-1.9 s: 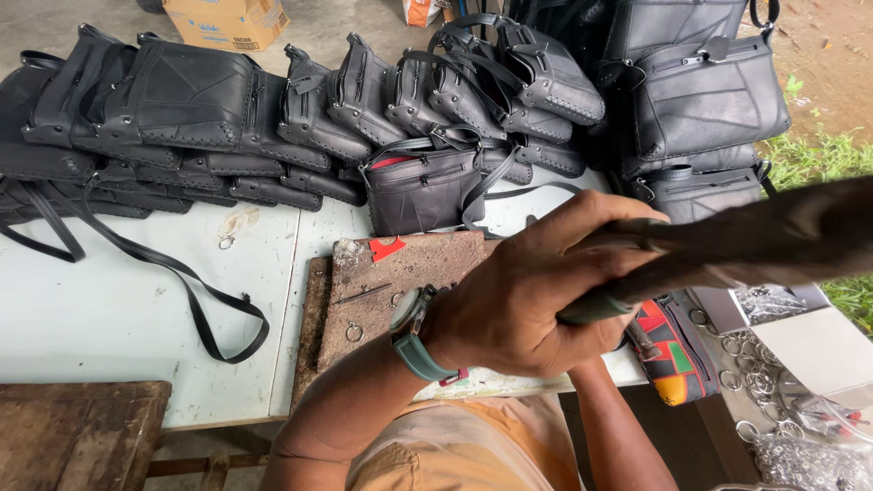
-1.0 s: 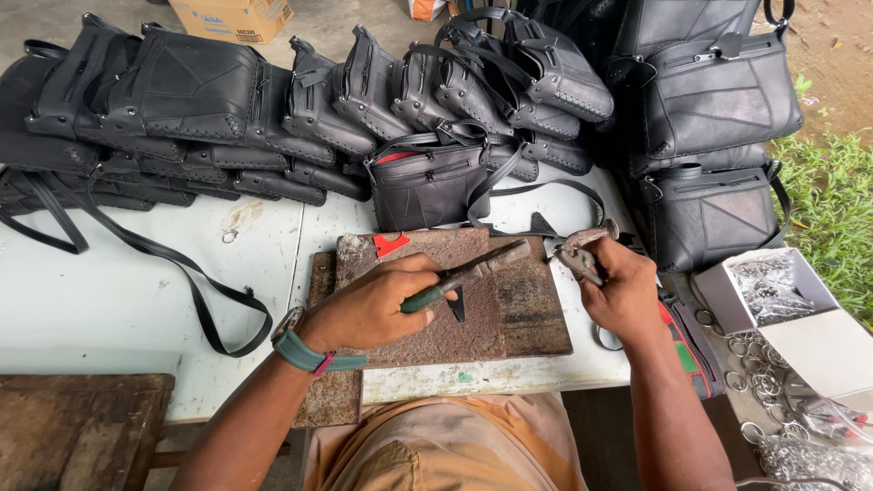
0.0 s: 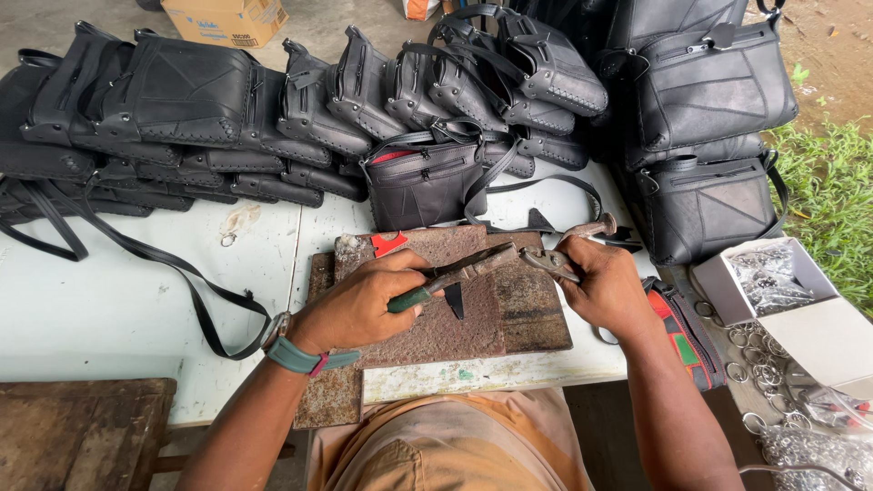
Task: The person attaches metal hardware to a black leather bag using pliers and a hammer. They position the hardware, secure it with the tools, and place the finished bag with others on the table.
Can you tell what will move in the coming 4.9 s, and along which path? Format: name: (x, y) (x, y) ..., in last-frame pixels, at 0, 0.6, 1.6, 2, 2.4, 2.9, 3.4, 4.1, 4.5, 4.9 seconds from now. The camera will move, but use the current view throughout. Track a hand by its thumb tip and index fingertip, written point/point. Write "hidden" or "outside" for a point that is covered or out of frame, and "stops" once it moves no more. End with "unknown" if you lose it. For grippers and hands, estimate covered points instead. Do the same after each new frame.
green-handled pliers: (453, 274) (460, 265) (444, 273) (432, 273) (434, 271) (439, 274) (446, 277) (466, 278) (415, 264) (417, 280)
steel slip-joint pliers: (552, 265) (552, 263) (538, 266) (530, 265) (530, 262) (529, 256) (519, 255) (504, 244) (521, 233) (508, 244)
left hand: (415, 309)/(423, 299) (418, 294)/(426, 277) (410, 304)/(419, 287) (402, 302)/(409, 287) (400, 304)/(413, 288) (409, 301)/(411, 293) (432, 303)/(433, 290) (475, 321)/(480, 320) (425, 298)/(432, 285) (408, 311)/(422, 292)
right hand: (558, 271)/(561, 259) (553, 272)/(566, 268) (538, 276)/(549, 265) (535, 276)/(543, 263) (530, 271)/(541, 264) (538, 267)/(544, 256) (518, 257)/(526, 262) (490, 242)/(503, 260) (506, 235)/(529, 248) (510, 254)/(521, 249)

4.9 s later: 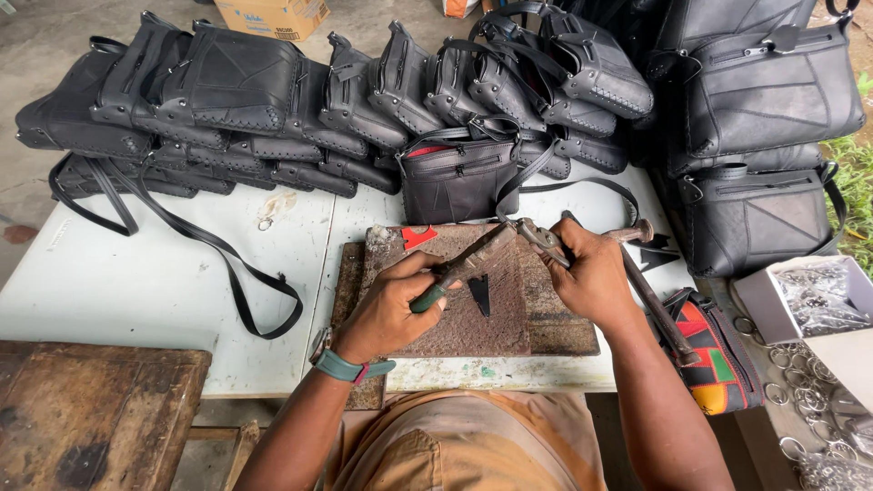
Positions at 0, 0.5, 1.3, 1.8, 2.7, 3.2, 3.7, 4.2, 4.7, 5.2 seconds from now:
green-handled pliers: (460, 267) (451, 261) (456, 263) (395, 250) (354, 266) stops
steel slip-joint pliers: (544, 243) (545, 244) (518, 240) (547, 252) (542, 271) (499, 285) (497, 272) stops
small black leather pull tab: (480, 293) (480, 293) (480, 293) (480, 293) (454, 279) (435, 268) (437, 264) (439, 260) (455, 266) (470, 272)
left hand: (441, 301)/(456, 284) (432, 293)/(434, 281) (457, 290)/(459, 281) (392, 281)/(383, 275) (480, 285)/(479, 282) (461, 266)/(461, 255) (456, 262)/(458, 251) (461, 253)/(459, 240) (456, 248)/(456, 236) (465, 240)/(468, 233)
right hand: (545, 252)/(557, 248) (548, 253)/(559, 250) (497, 241)/(520, 260) (532, 257)/(552, 275) (525, 282)/(543, 297) (485, 298)/(508, 313) (508, 290)/(516, 281) (499, 276)/(517, 281) (506, 282)/(517, 272) (490, 279)/(505, 292)

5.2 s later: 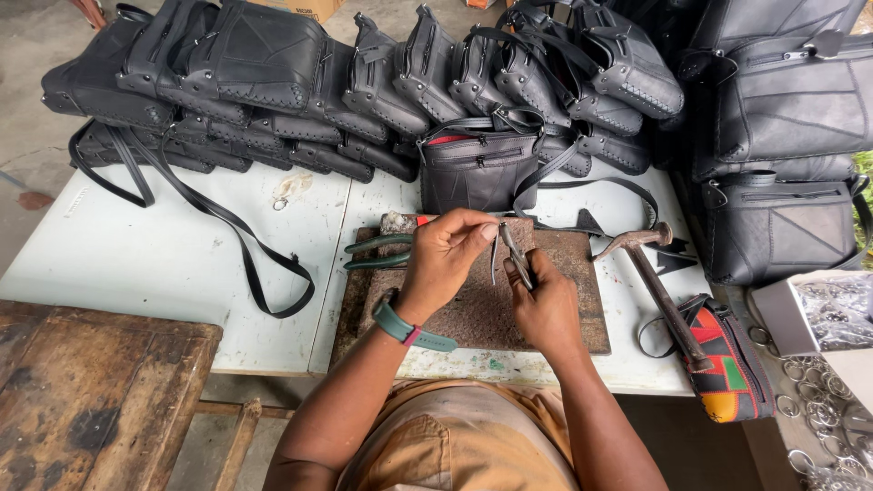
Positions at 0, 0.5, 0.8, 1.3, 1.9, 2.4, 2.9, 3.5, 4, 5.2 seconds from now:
steel slip-joint pliers: (517, 259) (525, 260) (530, 261) (525, 275) (601, 267) (626, 255) (623, 280) (614, 264) (609, 261) (682, 314)
small black leather pull tab: (494, 262) (494, 262) (506, 264) (504, 279) (578, 260) (607, 249) (602, 272) (594, 257) (588, 251) (640, 315)
black leather bag with red lining: (479, 169) (479, 169) (479, 169) (479, 169) (503, 170) (535, 265) (518, 274) (507, 268) (532, 272) (496, 243)
left hand: (492, 229)/(496, 221) (495, 227)/(492, 227) (504, 230)/(499, 228) (499, 249)/(495, 242) (484, 151)/(476, 142) (507, 245)/(497, 238) (486, 216)/(477, 210) (477, 188)/(467, 182) (518, 262)/(503, 232) (495, 237)/(493, 225)
right hand: (512, 271)/(526, 285) (527, 279)/(533, 275) (521, 267)/(545, 276) (517, 282)/(536, 290) (578, 276)/(592, 286) (577, 276)/(599, 252) (570, 285)/(589, 283) (570, 272)/(583, 278) (568, 270)/(580, 269) (636, 327)/(631, 315)

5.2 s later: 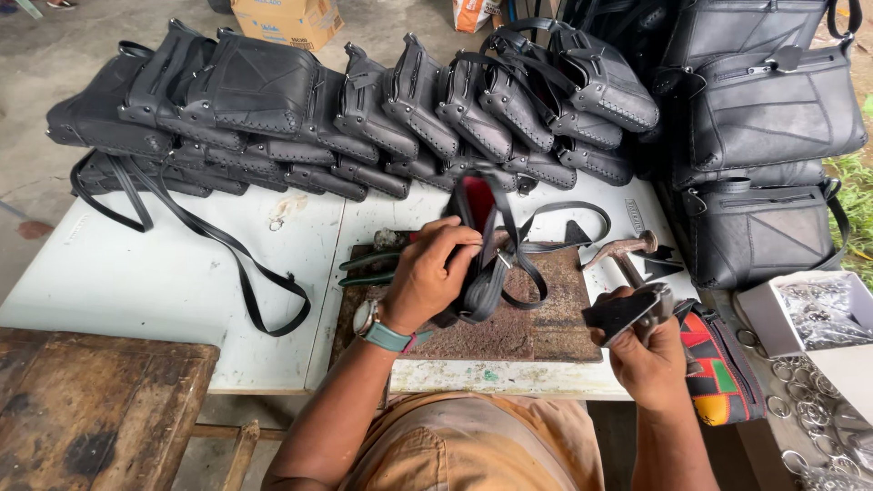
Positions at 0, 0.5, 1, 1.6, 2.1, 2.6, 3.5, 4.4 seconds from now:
steel slip-joint pliers: (655, 314) (571, 275) (561, 282) (543, 296) (528, 305) (547, 268) (548, 273) (542, 286)
small black leather pull tab: (614, 315) (563, 253) hidden hidden hidden hidden hidden hidden
black leather bag with red lining: (477, 252) (506, 246) (499, 239) (500, 240) (502, 251) (492, 250) (499, 263) (495, 273)
left hand: (476, 247)/(473, 235) (511, 265)/(502, 248) (510, 263)/(510, 254) (510, 255)/(500, 227) (504, 261)/(505, 249) (487, 257)/(490, 249) (494, 273)/(494, 266) (489, 288)/(487, 282)
right hand: (613, 327)/(609, 317) (563, 285)/(566, 277) (561, 293)/(567, 287) (520, 292)/(516, 287) (504, 302)/(505, 304) (555, 292)/(563, 253) (576, 279)/(566, 232) (572, 292)/(568, 257)

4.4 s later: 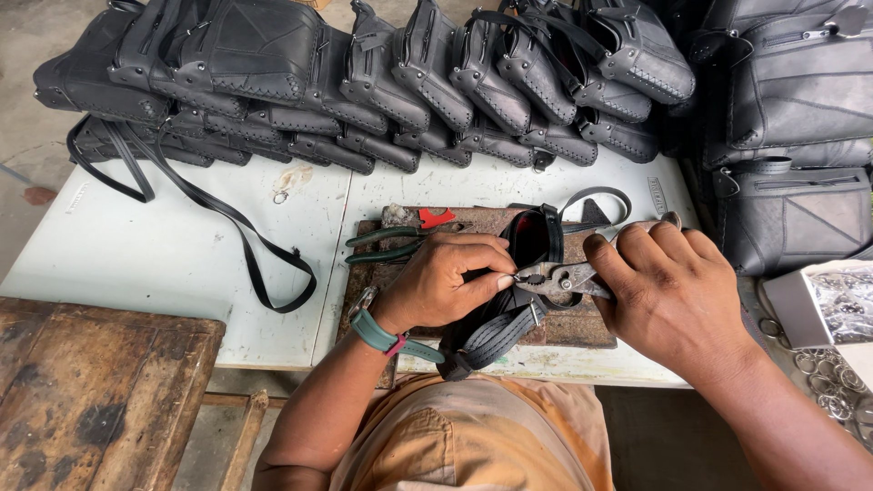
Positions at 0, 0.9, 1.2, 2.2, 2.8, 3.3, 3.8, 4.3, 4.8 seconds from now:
steel slip-joint pliers: (567, 280) (565, 285) (564, 288) (564, 267) (532, 289) (614, 286) (636, 288) (619, 290) (613, 287)
black leather bag with red lining: (518, 269) (515, 272) (511, 271) (484, 234) (486, 224) (529, 233) (540, 232) stops
left hand: (509, 280)/(507, 274) (506, 283)/(506, 279) (508, 284)/(506, 280) (488, 266)/(495, 255) (513, 263)/(512, 245) (553, 272)/(551, 265) (569, 284)/(577, 275) (559, 287)/(560, 281) (557, 284)/(558, 278)
right hand: (600, 288)/(599, 250) (603, 295)/(597, 253) (610, 295)/(611, 263) (590, 276)/(588, 212) (534, 305)/(524, 269) (603, 301)/(643, 319) (661, 313)/(677, 297) (650, 309)/(667, 300) (649, 305)/(663, 304)

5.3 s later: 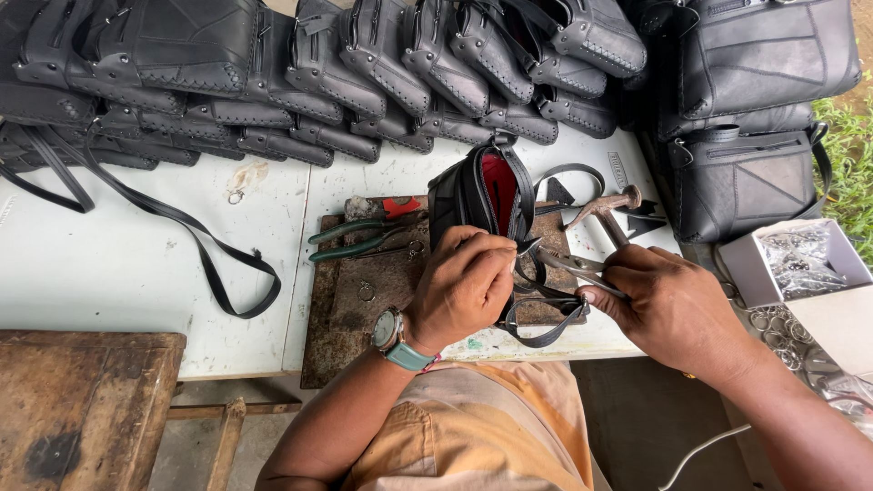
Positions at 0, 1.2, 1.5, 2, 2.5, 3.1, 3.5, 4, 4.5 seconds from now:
steel slip-joint pliers: (576, 269) (593, 256) (559, 250) (584, 310) stops
small black leather pull tab: (527, 247) (443, 238) (462, 225) hidden hidden hidden hidden hidden hidden
black leather bag with red lining: (483, 211) (424, 225) (428, 219) (447, 229) (447, 223) (437, 254) (433, 253) (402, 244) (462, 271)
left hand: (508, 263)/(510, 255) (419, 253)/(414, 249) (433, 243)/(431, 236) (407, 204)/(399, 177) (406, 210)/(387, 172) (418, 254)/(411, 167) (432, 239)/(410, 171) (389, 222)/(372, 164) (466, 271)/(451, 181)
right hand: (580, 293)/(620, 297) (591, 275)/(608, 293) (552, 272)/(574, 268) (474, 253)/(496, 228) (564, 281)/(572, 162) (524, 264)/(485, 230) (527, 235)/(510, 231) (531, 255)/(529, 237) (465, 232)/(447, 160)

